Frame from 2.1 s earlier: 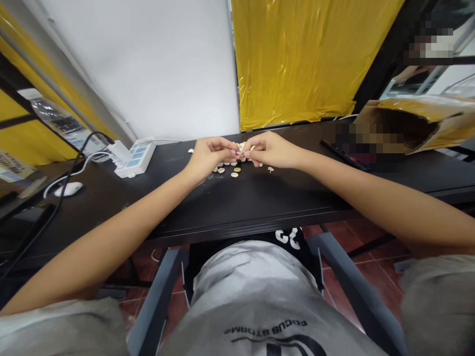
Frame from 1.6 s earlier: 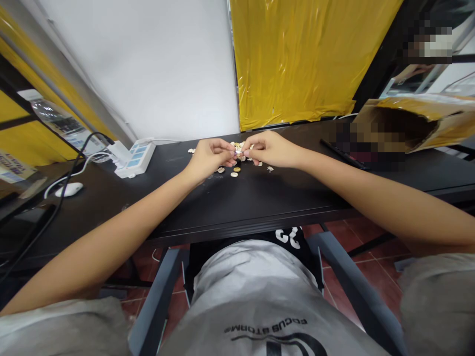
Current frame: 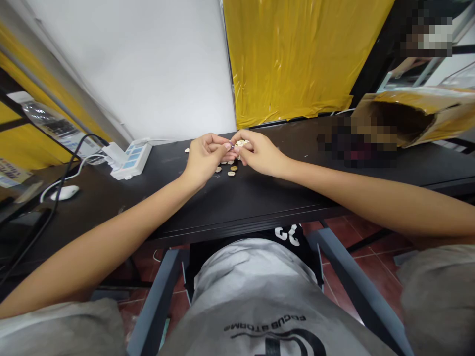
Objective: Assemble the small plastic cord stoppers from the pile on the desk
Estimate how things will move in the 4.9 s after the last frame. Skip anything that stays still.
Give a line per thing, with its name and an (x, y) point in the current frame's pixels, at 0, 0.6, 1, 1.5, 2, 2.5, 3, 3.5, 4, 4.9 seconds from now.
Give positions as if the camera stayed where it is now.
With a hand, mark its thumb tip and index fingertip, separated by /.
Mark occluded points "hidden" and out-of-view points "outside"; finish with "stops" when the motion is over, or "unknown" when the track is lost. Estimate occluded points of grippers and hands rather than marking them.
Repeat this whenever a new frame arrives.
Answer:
white cotton swab: (240, 143) (243, 137) (243, 138) (265, 150) (266, 149) (262, 149) (260, 151) (260, 151) (246, 149) (245, 147)
purple button: (231, 145) (234, 148) (237, 150) (233, 164) (236, 171) stops
small cream button: hidden hidden hidden hidden hidden hidden hidden (223, 158) (237, 154) (235, 150)
left hand: (237, 143)/(229, 145) (243, 147)/(233, 146) (238, 153)/(233, 150) (238, 169)/(243, 168) (227, 160)/(234, 159) (222, 163)/(228, 164) (222, 164)/(227, 165) (223, 162)/(223, 161) (243, 157)/(236, 153) (236, 149)/(230, 148)
right hand: (240, 152)/(233, 149) (233, 149)/(240, 150) (239, 149)/(246, 153) (265, 162)/(278, 160) (263, 160)/(275, 159) (257, 156)/(271, 159) (258, 158)/(270, 161) (257, 159)/(269, 161) (240, 156)/(244, 159) (242, 150)/(244, 155)

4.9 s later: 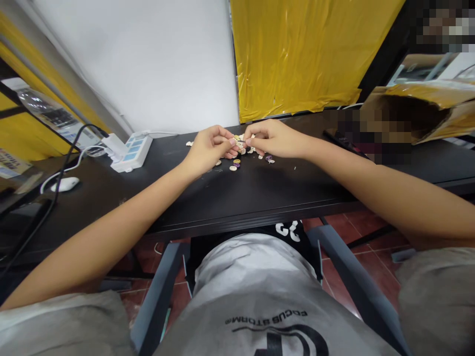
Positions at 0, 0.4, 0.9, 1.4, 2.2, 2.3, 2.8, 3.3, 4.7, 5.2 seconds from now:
white cotton swab: (248, 140) (249, 143) (244, 138) (250, 140) (266, 147) (266, 147) (263, 145) (259, 145) (248, 138) (250, 139)
small cream button: (237, 143) (240, 145) (235, 140) (239, 145) (234, 160) (233, 160) (229, 163) stops
left hand: (239, 142)/(233, 141) (246, 146)/(235, 146) (243, 137)/(233, 138) (241, 148)/(236, 145) (230, 163)/(233, 165) (231, 162)/(234, 164) (221, 158)/(227, 158) (218, 148)/(219, 153) (239, 139)/(237, 143) (235, 145)/(237, 138)
right hand: (244, 144)/(247, 149) (245, 150)/(246, 156) (238, 143)/(240, 142) (235, 146)/(242, 151) (268, 158)/(272, 160) (268, 157)/(274, 160) (262, 150)/(274, 154) (260, 150)/(267, 155) (244, 146)/(246, 147) (241, 148)/(246, 152)

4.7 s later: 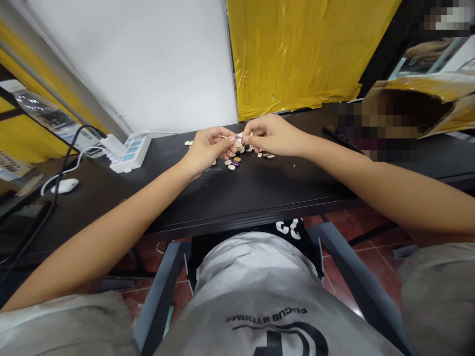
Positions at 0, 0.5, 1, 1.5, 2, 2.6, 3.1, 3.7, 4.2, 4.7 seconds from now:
left hand: (238, 137)/(236, 141) (234, 143)/(235, 136) (237, 142)/(237, 137) (246, 142)/(238, 138) (237, 135)/(232, 132) (238, 136)/(232, 133) (242, 141)/(237, 138) (238, 138)/(234, 138) (243, 141)/(237, 138) (242, 137)/(233, 134)
right hand: (243, 144)/(245, 146) (240, 146)/(245, 151) (242, 145)/(245, 149) (240, 143)/(245, 148) (238, 138)/(240, 139) (232, 138)/(240, 137) (233, 141)/(242, 143) (238, 140)/(241, 144) (242, 145)/(244, 150) (237, 142)/(242, 147)

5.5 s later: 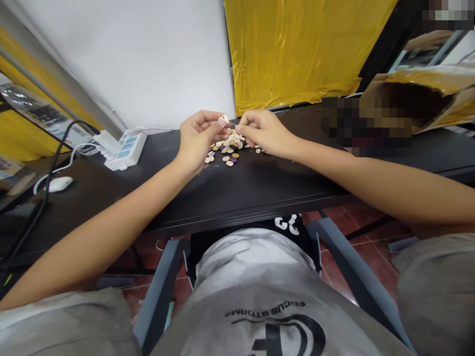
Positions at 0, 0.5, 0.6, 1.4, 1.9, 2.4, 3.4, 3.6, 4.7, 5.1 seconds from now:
white cotton swab: (236, 126) (243, 121) (241, 119) (262, 136) (252, 134) (254, 134) (244, 131) (242, 133) (253, 115) (257, 141)
small white button: (223, 120) (232, 132) (231, 131) (237, 152) hidden hidden hidden hidden hidden hidden
black button: hidden hidden hidden hidden hidden hidden (236, 142) (233, 136) (222, 138) (239, 163)
left hand: (230, 122)/(225, 120) (240, 133)/(233, 129) (239, 132)/(232, 128) (237, 155)/(239, 157) (225, 153)/(237, 147) (227, 148)/(230, 148) (239, 145)/(237, 143) (234, 139)/(237, 135) (226, 140)/(222, 138) (239, 154)/(239, 155)
right hand: (234, 129)/(242, 135) (231, 132)/(242, 134) (234, 131)/(242, 133) (254, 156)/(270, 149) (253, 144)/(247, 144) (251, 143)/(249, 144) (236, 140)/(244, 144) (238, 136)/(241, 143) (248, 133)/(254, 133) (256, 155)/(266, 151)

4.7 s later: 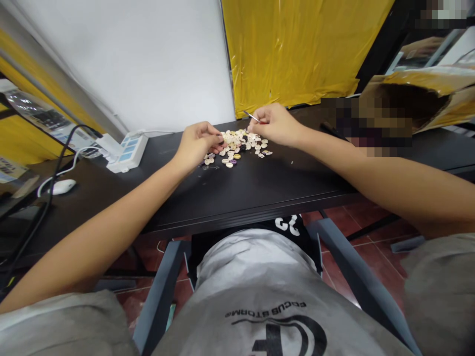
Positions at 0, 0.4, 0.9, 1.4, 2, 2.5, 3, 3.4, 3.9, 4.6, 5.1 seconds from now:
white cotton swab: (252, 117) (256, 142) (251, 139) (250, 137) (243, 135) (242, 136) (239, 138) (241, 138) (239, 138) (236, 138) (241, 138)
black button: (221, 139) (239, 165) stops
small white button: hidden hidden hidden hidden (221, 141) (225, 135) (227, 136) (230, 138) (232, 139) (230, 136) (236, 140)
left hand: (226, 142)/(222, 139) (238, 155)/(239, 156) (211, 163)/(217, 161) (214, 166)/(221, 162) (227, 146)/(228, 142) (234, 136)/(233, 135) (234, 134)/(230, 134) (235, 138)/(230, 140) (239, 140)/(232, 139) (245, 133)/(229, 135) (241, 139)/(231, 139)
right hand: (248, 134)/(253, 135) (256, 156)/(265, 152) (250, 147)/(261, 148) (250, 146)/(254, 147) (239, 142)/(251, 147) (242, 140)/(243, 150) (238, 141)/(241, 148) (237, 144)/(240, 150) (239, 146)/(240, 150) (233, 142)/(238, 148) (233, 143)/(240, 149)

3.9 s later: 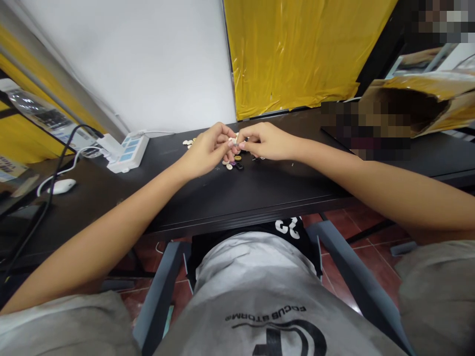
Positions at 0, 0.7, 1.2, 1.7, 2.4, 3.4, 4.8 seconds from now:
white cotton swab: (240, 140) (237, 140) (242, 141) (253, 144) hidden hidden hidden
left hand: (240, 142)/(233, 141) (246, 136)/(230, 137) (242, 141)/(232, 141) (232, 147)/(234, 150) (220, 161)/(218, 159) (211, 169)/(211, 168) (236, 154)/(239, 150)
right hand: (240, 148)/(241, 153) (235, 145)/(239, 150) (234, 145)/(240, 151) (252, 154)/(256, 158) (255, 149)/(259, 155) (247, 147)/(250, 154) (244, 142)/(245, 147)

